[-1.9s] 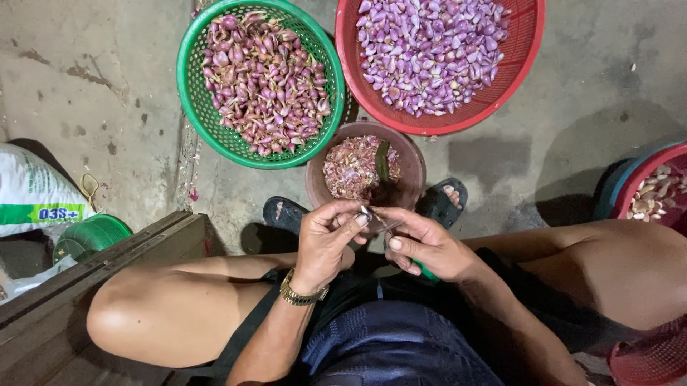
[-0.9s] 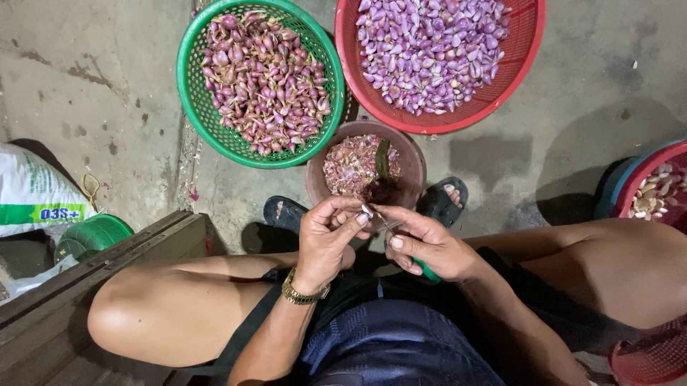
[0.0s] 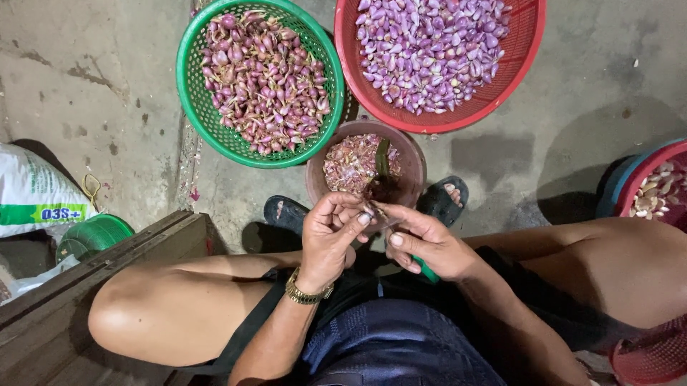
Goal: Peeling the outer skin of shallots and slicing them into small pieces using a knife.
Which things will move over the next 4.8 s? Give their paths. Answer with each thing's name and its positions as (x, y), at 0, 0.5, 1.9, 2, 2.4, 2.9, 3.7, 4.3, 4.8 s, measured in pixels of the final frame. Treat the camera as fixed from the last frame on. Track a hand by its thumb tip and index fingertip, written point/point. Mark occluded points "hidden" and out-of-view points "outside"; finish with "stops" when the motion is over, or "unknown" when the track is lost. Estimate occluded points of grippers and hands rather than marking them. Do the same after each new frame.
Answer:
green-handled knife: (401, 240) (402, 230) (395, 237) (394, 237) (399, 239) (398, 240) (407, 225) (409, 206) (388, 204)
small purple shallot: (367, 209) (359, 210) (362, 211) (363, 210) (364, 210) (365, 211) (354, 199) hidden hidden
left hand: (366, 218)/(358, 202) (359, 215)/(355, 199) (363, 220)/(356, 205) (363, 219)/(357, 202) (361, 218)/(359, 201) (365, 219)/(357, 203) (356, 204)/(352, 196) (247, 70)/(240, 65) (253, 75)/(241, 62)
right hand: (395, 239)/(375, 204) (397, 232)/(385, 194) (393, 243)/(373, 210) (394, 239)/(374, 207) (396, 237)/(377, 202) (394, 241)/(375, 209) (400, 213)/(392, 180) (384, 208)/(386, 211) (360, 213)/(369, 180)

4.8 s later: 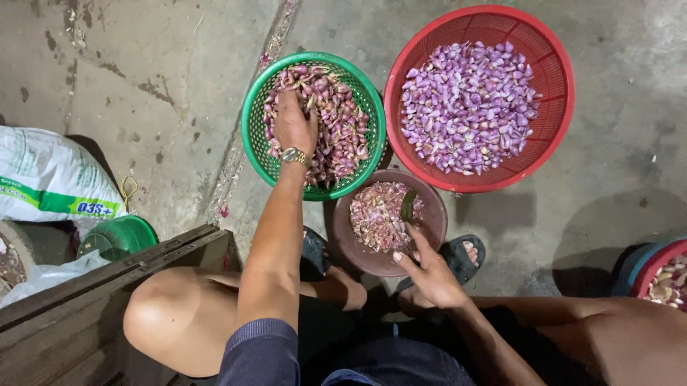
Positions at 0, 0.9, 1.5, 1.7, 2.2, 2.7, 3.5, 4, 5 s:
green-handled knife: (420, 253) (441, 269) (443, 274) (432, 284) (432, 294) (424, 294) (434, 293) stops
small cluster of shallots: hidden (404, 275) (400, 269) (390, 263) (384, 267) (394, 267) (397, 264) (399, 256) (398, 262)
left hand: (308, 112)/(301, 100) (405, 284)/(411, 275) (409, 275)/(407, 262) (394, 262)/(400, 251) (398, 272)/(394, 258) (403, 277)/(393, 266) (395, 265)/(395, 254) (392, 263)/(386, 255) (401, 269)/(395, 257)
right hand: (393, 257)/(403, 226) (413, 276)/(422, 237) (419, 274)/(424, 242) (424, 278)/(423, 237) (430, 295)/(418, 258) (423, 304)/(410, 262) (426, 285)/(421, 258) (424, 289)/(415, 252) (428, 294)/(421, 254)

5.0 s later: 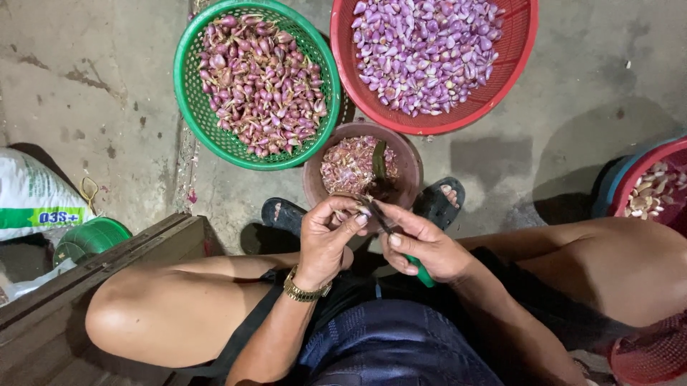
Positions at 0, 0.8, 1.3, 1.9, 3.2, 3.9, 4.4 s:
small cluster of shallots: (360, 212) (360, 206) (357, 210) (363, 211) (362, 208) (365, 216) (367, 147)
left hand: (364, 218)/(357, 207) (361, 211)/(355, 202) (360, 216)/(351, 208) (358, 215)/(355, 198) (357, 213)/(351, 206) (371, 224)/(362, 220) (376, 127)/(376, 120)
right hand: (393, 237)/(379, 198) (394, 231)/(382, 192) (391, 238)/(376, 195) (395, 230)/(382, 194) (389, 245)/(374, 203) (384, 226)/(377, 210) (379, 207)/(375, 200)

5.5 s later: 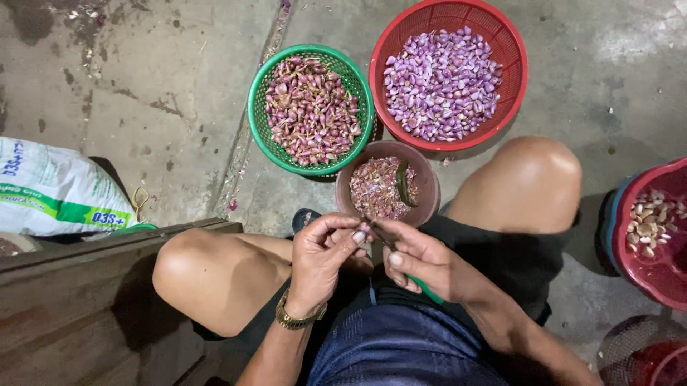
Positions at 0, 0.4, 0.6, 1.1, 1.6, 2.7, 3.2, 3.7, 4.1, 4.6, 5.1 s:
green-handled knife: (398, 257) (414, 283) (424, 287) (404, 254) (397, 200) (383, 203) (389, 208) (387, 201) (389, 197) (383, 202) (390, 195)
small cluster of shallots: (363, 228) (371, 260) (386, 267) (381, 242) (352, 188) (360, 195) (365, 188) (361, 193) (362, 192) (358, 188) (349, 182)
left hand: (361, 235)/(357, 222) (375, 265)/(366, 252) (392, 273)/(383, 264) (382, 250)/(378, 242) (350, 188)/(352, 175) (363, 199)/(354, 195) (370, 195)/(362, 190) (363, 199)/(353, 194) (362, 198)/(354, 192) (360, 195)/(351, 190) (351, 185)/(344, 178)
right hand: (394, 255)/(376, 219) (410, 298)/(391, 254) (421, 301)/(400, 258) (405, 270)/(387, 232) (393, 199)/(379, 169) (381, 206)/(362, 185) (382, 203)/(366, 189) (384, 204)/(366, 181) (385, 197)/(368, 173) (383, 207)/(364, 186) (385, 195)/(369, 173)

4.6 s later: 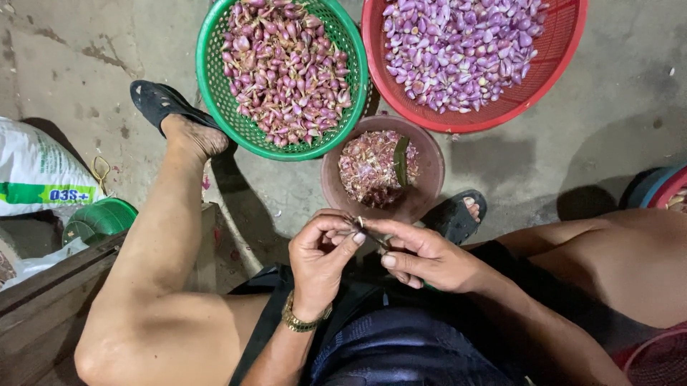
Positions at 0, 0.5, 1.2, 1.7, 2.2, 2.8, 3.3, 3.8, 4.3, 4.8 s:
green-handled knife: (391, 251) (400, 242) (401, 241) (402, 215) (395, 215) (391, 210) (418, 204) (417, 215) (419, 215) (408, 227)
handful of pink shallots: hidden hidden hidden hidden hidden (257, 84) (370, 220) (377, 231) (377, 234) (378, 238)
left hand: (360, 237)/(348, 230) (348, 228)/(338, 217) (350, 223)/(345, 209) (297, 97)/(292, 92) (231, 26)/(230, 10) (256, 71)/(254, 64) (370, 218)/(369, 201) (371, 236)/(374, 221) (372, 237)/(381, 223) (384, 246)/(388, 229)
right hand: (391, 258)/(366, 225) (394, 241)/(373, 206) (392, 229)/(377, 195) (380, 211)/(374, 215) (374, 223)/(377, 194) (375, 219)/(373, 175) (380, 219)/(401, 157) (388, 230)/(393, 180) (387, 233)/(392, 174) (390, 238)/(381, 194)

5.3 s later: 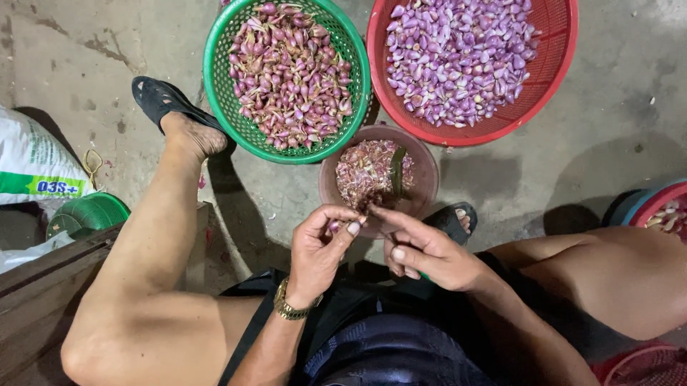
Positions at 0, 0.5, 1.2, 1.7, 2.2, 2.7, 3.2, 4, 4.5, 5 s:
green-handled knife: (395, 241) (389, 247) (408, 235) (396, 241) (405, 235) (390, 243) (401, 238) (388, 242) (395, 241) (395, 241)
handful of pink shallots: (343, 224) (340, 230) (319, 220) (347, 226) (343, 219) (342, 228) (347, 231) (341, 226) (351, 223) (352, 222)
left hand: (356, 226)/(355, 213) (365, 234)/(355, 223) (339, 216)/(339, 209) (364, 228)/(361, 215) (347, 214)/(351, 205) (370, 230)/(358, 221) (369, 231)/(367, 225) (358, 226)/(351, 218) stops
right hand: (396, 251)/(375, 209) (390, 260)/(370, 221) (402, 227)/(389, 203) (396, 239)/(383, 215) (400, 230)/(389, 204) (390, 254)/(372, 217) (395, 237)/(380, 208) (389, 253)/(367, 219) (391, 246)/(370, 209) (392, 246)/(374, 211)

